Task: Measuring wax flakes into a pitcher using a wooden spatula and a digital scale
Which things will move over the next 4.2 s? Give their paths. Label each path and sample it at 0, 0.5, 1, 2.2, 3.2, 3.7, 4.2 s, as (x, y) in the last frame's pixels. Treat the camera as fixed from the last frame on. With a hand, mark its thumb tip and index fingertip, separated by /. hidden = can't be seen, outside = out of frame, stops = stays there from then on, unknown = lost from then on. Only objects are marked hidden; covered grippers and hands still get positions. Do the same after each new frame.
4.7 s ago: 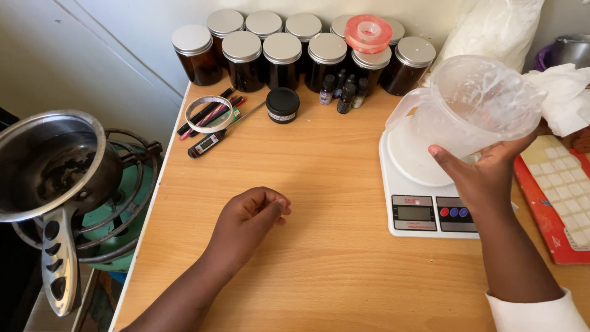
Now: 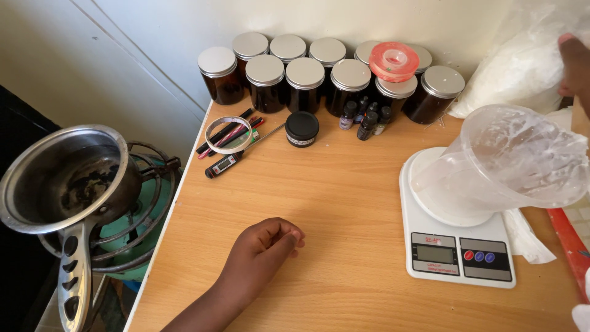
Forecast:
flat wooden spatula: hidden hidden hidden (442, 250) (378, 248) stops
left hand: (293, 236)/(302, 244) (295, 237)/(304, 244) (293, 230)/(316, 254) unknown

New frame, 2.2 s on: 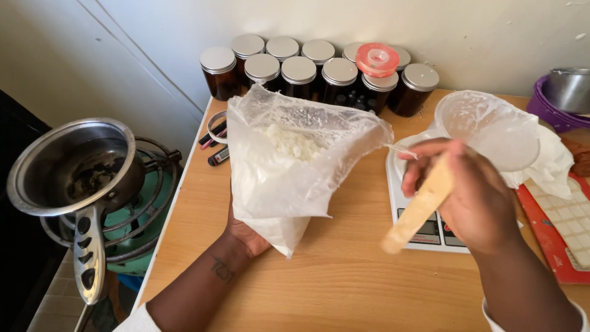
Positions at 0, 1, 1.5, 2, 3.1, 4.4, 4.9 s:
flat wooden spatula: (419, 203) (374, 204) stops
right hand: (454, 149)/(408, 154) (364, 258)/(360, 221) (454, 233)/(444, 231) (464, 243)/(467, 249) (423, 223)/(412, 215) (469, 187)/(458, 194) (539, 178)/(539, 173)

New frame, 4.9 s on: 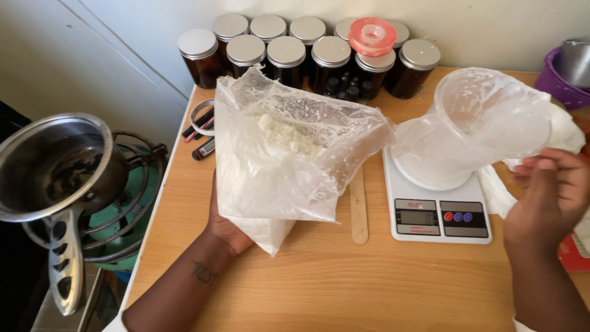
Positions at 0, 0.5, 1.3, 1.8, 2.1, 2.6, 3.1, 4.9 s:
flat wooden spatula: (359, 201) (359, 201) (359, 201) (359, 201) (359, 201) (359, 201) (359, 201) (540, 89)
right hand: (547, 161)/(547, 155) (551, 192)/(507, 199) (339, 251)/(348, 253) outside/(241, 327) (223, 317)/(246, 310) (265, 323)/(269, 298) (372, 183)/(366, 191) outside

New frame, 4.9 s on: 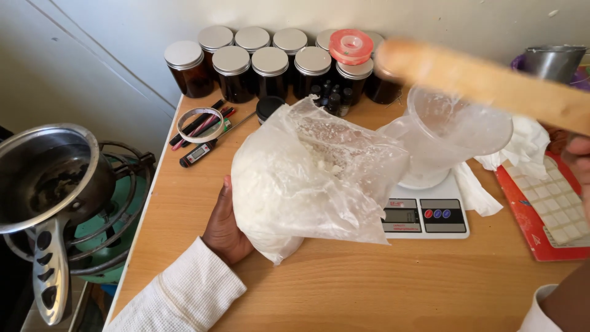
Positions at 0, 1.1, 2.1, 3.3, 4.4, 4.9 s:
flat wooden spatula: (493, 85) (401, 128) hidden (402, 142) (441, 129) (460, 129)
right hand: outside/(569, 121) (484, 114)/(462, 126) (529, 129)/(483, 133) (445, 127)/(425, 134) (504, 108)/(481, 118) (538, 110)/(514, 114)

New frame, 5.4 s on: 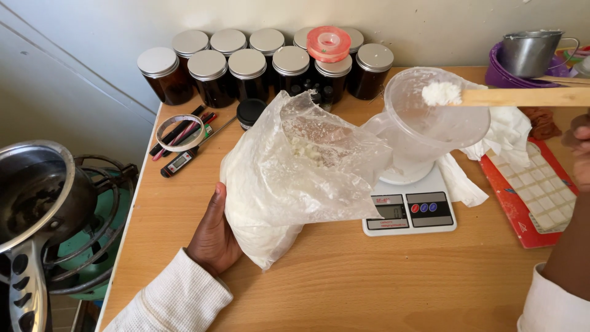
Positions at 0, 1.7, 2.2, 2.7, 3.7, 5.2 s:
flat wooden spatula: (521, 97) (515, 87) (428, 133) (380, 149) (406, 130) (494, 108)
right hand: outside/(581, 129) (573, 118)/(580, 114) (501, 94)/(475, 108) (420, 123)/(396, 130) (467, 100)/(444, 109) (568, 81)/(540, 84)

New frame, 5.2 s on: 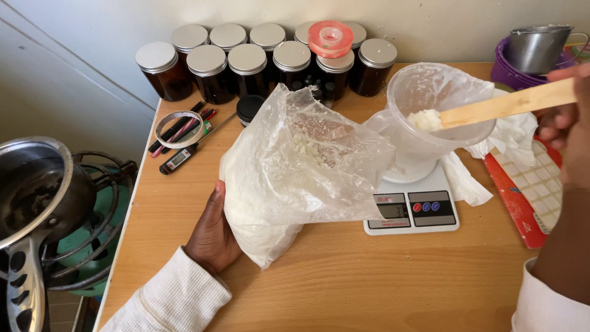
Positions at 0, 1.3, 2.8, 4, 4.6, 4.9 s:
flat wooden spatula: (502, 106) (456, 125) (524, 86) (521, 79) (374, 156) (371, 154)
right hand: (581, 78)/(551, 81) (461, 119)/(459, 115) outside/(589, 64) outside (420, 136)/(388, 140) (418, 133)/(386, 137)

